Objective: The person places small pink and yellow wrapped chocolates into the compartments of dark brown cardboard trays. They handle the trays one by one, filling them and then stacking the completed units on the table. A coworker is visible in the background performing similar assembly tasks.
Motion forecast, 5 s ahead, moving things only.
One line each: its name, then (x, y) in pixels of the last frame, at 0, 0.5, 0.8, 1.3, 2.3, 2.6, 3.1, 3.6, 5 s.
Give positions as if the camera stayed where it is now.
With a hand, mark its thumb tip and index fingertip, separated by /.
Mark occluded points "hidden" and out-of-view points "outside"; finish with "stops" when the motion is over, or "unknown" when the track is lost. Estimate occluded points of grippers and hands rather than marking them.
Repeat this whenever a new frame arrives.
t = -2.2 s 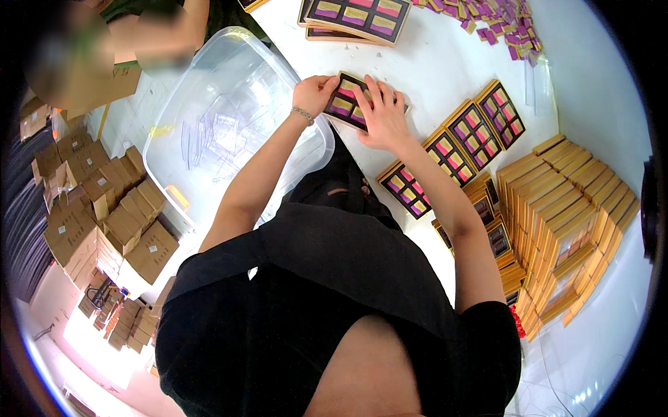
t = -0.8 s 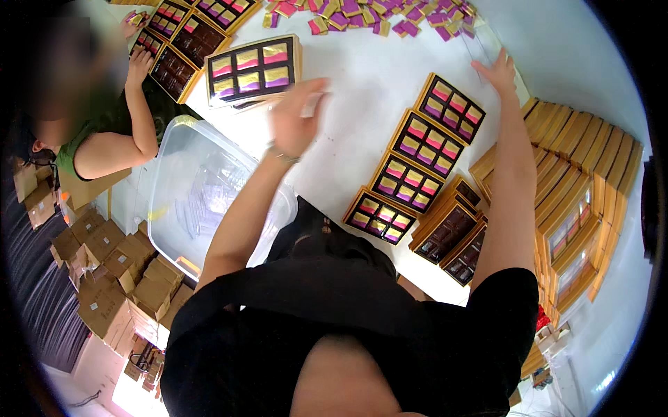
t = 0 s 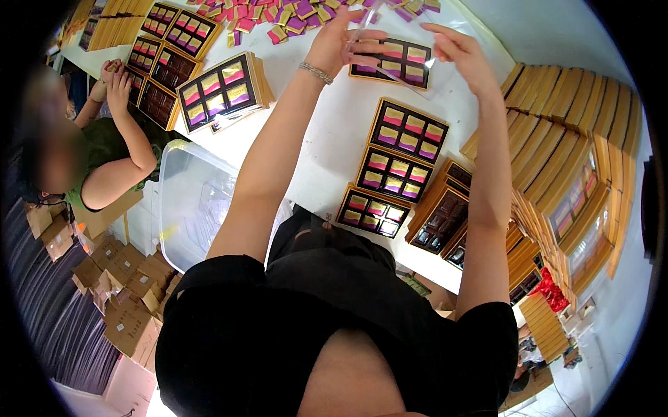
filled chocolate tray: (391, 60) (389, 58) (386, 58) (381, 55) (216, 82) (216, 82) (216, 82) (216, 82) hidden
filled chocolate tray: (409, 131) (409, 131) (409, 131) (409, 131) (406, 129) (380, 107) (363, 89) (358, 86) (207, 102)
clear plastic lid: (395, 44) (390, 55) (388, 59) (382, 55) (216, 82) (216, 82) (216, 82) (216, 82) hidden
clear plastic lid: hidden hidden hidden hidden hidden (401, 55) (365, 82) (359, 85) (207, 102)
left hand: (354, 15)/(366, 22) (351, 41)/(365, 42) (343, 36)/(344, 39) (359, 50)/(344, 35) (382, 105)/(371, 98) (357, 80)/(350, 78) (332, 78)/(334, 66) (325, 78)/(318, 70) (340, 129)/(316, 77)
right hand: (432, 43)/(426, 24) (400, 103)/(402, 37) (398, 86)/(395, 32) (384, 80)/(384, 32) (470, 52)/(472, 48) (456, 59)/(433, 58) (384, 133)/(379, 72) (371, 114)/(363, 66) (406, 140)/(402, 81)

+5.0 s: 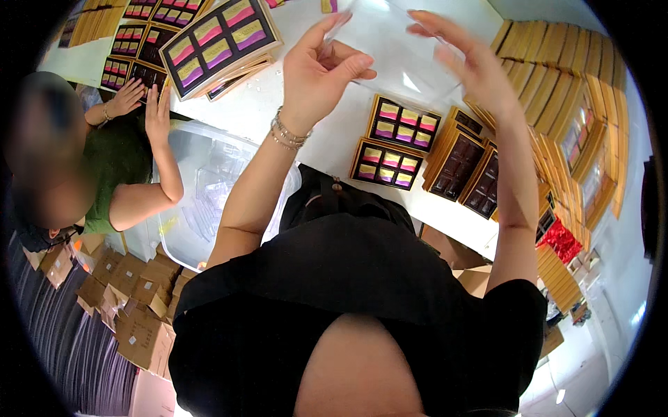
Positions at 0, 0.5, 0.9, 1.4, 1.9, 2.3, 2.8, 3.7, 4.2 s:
filled chocolate tray: (404, 124) (405, 126) (364, 96) (361, 92) (362, 92) (361, 91) (360, 90) (369, 84) (368, 83)
clear plastic lid: (391, 50) (416, 98) (366, 92) (361, 92) (362, 92) (361, 91) (360, 90) (368, 84) (369, 82)
left hand: (373, 62)/(343, 17) (379, 109)/(374, 87) (332, 75)/(331, 68) (338, 72)/(336, 76) (334, 66)/(334, 76) (334, 68)/(339, 76) (337, 71)/(337, 72) (283, 114)/(284, 111) (233, 188)/(228, 186)
right hand: (432, 76)/(424, 25) (433, 133)/(459, 84) (393, 132)/(393, 80) (379, 125)/(371, 74) (386, 120)/(378, 71) (385, 119)/(373, 69) (380, 116)/(373, 70) (377, 106)/(383, 66) (382, 105)/(386, 62)

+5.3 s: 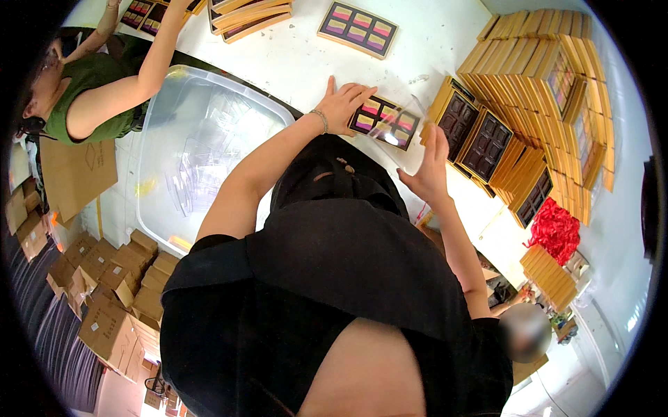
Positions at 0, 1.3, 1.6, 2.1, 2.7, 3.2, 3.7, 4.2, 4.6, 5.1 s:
filled chocolate tray: outside outside outside outside outside outside outside outside outside (610, 109)
filled chocolate tray: (357, 29) (357, 29) (365, 24) (360, 56) hidden hidden hidden hidden hidden hidden
filled chocolate tray: (384, 122) (361, 76) (368, 34) (358, 56) (573, 66) (560, 74) hidden hidden hidden hidden
clear plastic lid: outside outside outside outside outside outside outside outside outside (610, 109)
clear plastic lid: (399, 127) (361, 76) (367, 35) (354, 57) (575, 68) (561, 75) hidden hidden hidden hidden
left hand: (349, 134)/(371, 87) (330, 66)/(321, 52) (339, 31)/(320, 37) (353, 57)/(350, 53) (577, 70)/(561, 62) (559, 71)/(555, 61) (405, 56)/(376, 49) outside outside unknown
right hand: (402, 167)/(430, 124) (361, 97)/(369, 50) (360, 30)/(376, 8) (369, 68)/(375, 51) (561, 101)/(592, 104) (581, 169)/(594, 166) outside outside (521, 31)/(517, 23) (589, 129)/(619, 139)

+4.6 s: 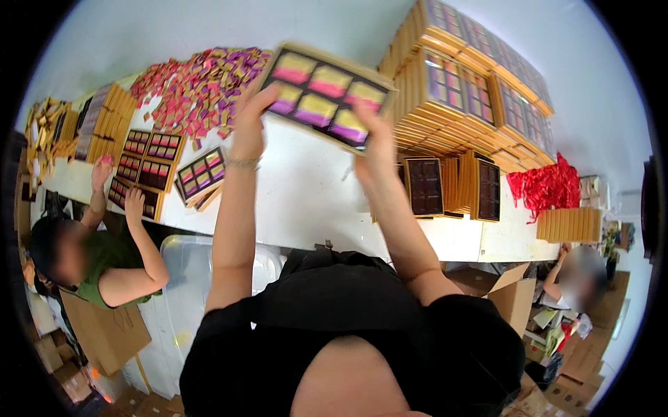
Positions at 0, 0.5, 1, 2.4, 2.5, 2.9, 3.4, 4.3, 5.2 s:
filled chocolate tray: (323, 97) (479, 67) (512, 100) hidden hidden hidden hidden hidden hidden
clear plastic lid: (323, 97) (479, 67) (512, 100) hidden hidden hidden hidden hidden hidden
stack of filled chocolate trays: (201, 177) (201, 177) (201, 177) (201, 177) (205, 177) (265, 167) (537, 105) (530, 113) (519, 108)
left hand: (273, 88)/(280, 73) (450, 26)/(429, 17) (443, 72)/(434, 60) (184, 193)/(174, 210) (182, 187)/(182, 196) (244, 173)/(242, 155) (527, 31)/(526, 60) (481, 110)/(497, 84) (508, 105)/(516, 76)
right hand: (356, 105)/(361, 89) (471, 106)/(499, 82) (486, 100)/(495, 95) (245, 141)/(251, 130) (218, 145)/(224, 147) (286, 164)/(306, 141) (551, 126)/(538, 123) (546, 126)/(532, 131) (546, 137)/(559, 130)

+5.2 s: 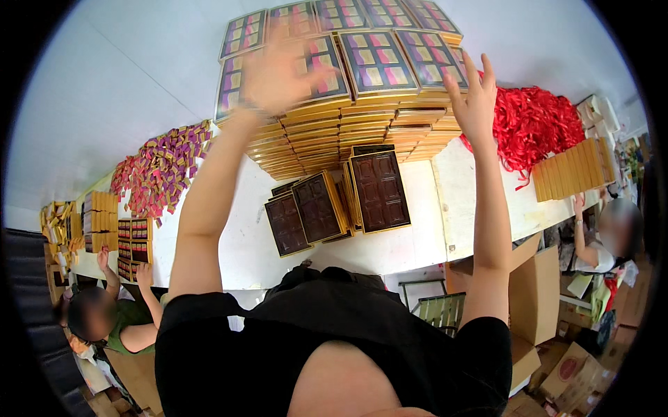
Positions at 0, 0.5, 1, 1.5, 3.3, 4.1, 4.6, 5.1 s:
empty dark brown tray: (286, 223) (286, 223) (286, 223) (286, 223) (261, 225) (195, 221) (212, 261) (223, 264)
empty dark brown tray: (317, 207) (317, 207) (317, 207) (317, 207) (288, 214) (235, 189) (240, 241) (247, 247)
empty dark brown tray: hidden hidden hidden hidden hidden (183, 230) (177, 215) (177, 215)
empty dark brown tray: hidden hidden hidden hidden hidden (209, 206) (192, 204) (192, 204)
left hand: (331, 79)/(322, 35) (266, 120)/(253, 69) (285, 127)/(280, 77) (348, 106)/(346, 59) (262, 222)/(259, 205) (208, 229)/(197, 196) (224, 273)/(221, 243) (239, 277)/(234, 250)
right hand: (445, 78)/(463, 55) (388, 98)/(397, 71) (390, 101)/(404, 75) (481, 85)/(483, 66) (296, 221)/(308, 199) (249, 205)/(242, 164) (269, 256)/(245, 226) (247, 204)/(238, 172)

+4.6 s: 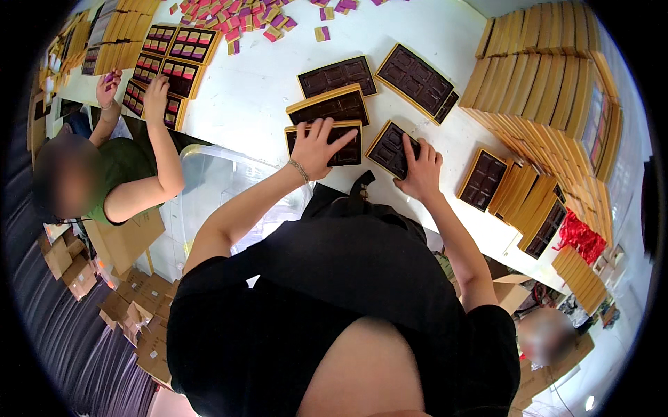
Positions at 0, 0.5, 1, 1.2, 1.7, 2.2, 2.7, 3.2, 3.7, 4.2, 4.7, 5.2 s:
empty dark brown tray: (325, 144) (338, 154) (339, 164) (339, 164) (328, 150) stops
empty dark brown tray: (329, 108) (329, 108) (343, 117) (342, 121) (338, 105) (348, 108) stops
empty dark brown tray: (337, 78) (337, 78) (337, 78) (337, 78) (354, 64) stops
empty dark brown tray: (415, 79) (411, 73) (433, 57) (432, 65) (417, 81) (427, 82) stops
empty dark brown tray: (426, 92) (426, 92) (426, 92) (426, 92) (417, 125) (413, 116) stops
empty dark brown tray: (482, 179) (482, 179) (482, 179) (482, 179) (482, 179) (482, 179) (475, 179) (256, 88) (281, 70) stops
empty dark brown tray: (545, 229) (545, 229) (545, 229) (545, 229) (545, 229) (545, 229) (548, 214) (386, 212) (386, 192) stops
stack of empty brown trays: hidden hidden hidden hidden hidden hidden hidden (539, 203) (539, 203) (539, 199) (491, 169) (258, 130)
left hand: (329, 163)/(357, 130) (346, 176)/(365, 145) (362, 130)/(365, 96) (364, 150)/(373, 112) (348, 137)/(364, 99) (425, 173)/(446, 145) (473, 177)/(478, 150) (249, 91)/(231, 91) (330, 94)/(313, 67) (542, 204)/(513, 170) (487, 180)/(478, 150) (259, 133)/(261, 121)
right hand: (400, 174)/(407, 133) (408, 100)/(426, 61) (430, 79)/(439, 44) (415, 86)/(433, 61) (404, 107)/(416, 79) (531, 228)/(557, 256) (519, 219)/(554, 232) (402, 233)/(403, 196) (453, 199)/(494, 192) (535, 213)/(538, 202) (490, 193)/(506, 168) (375, 130)/(404, 93)

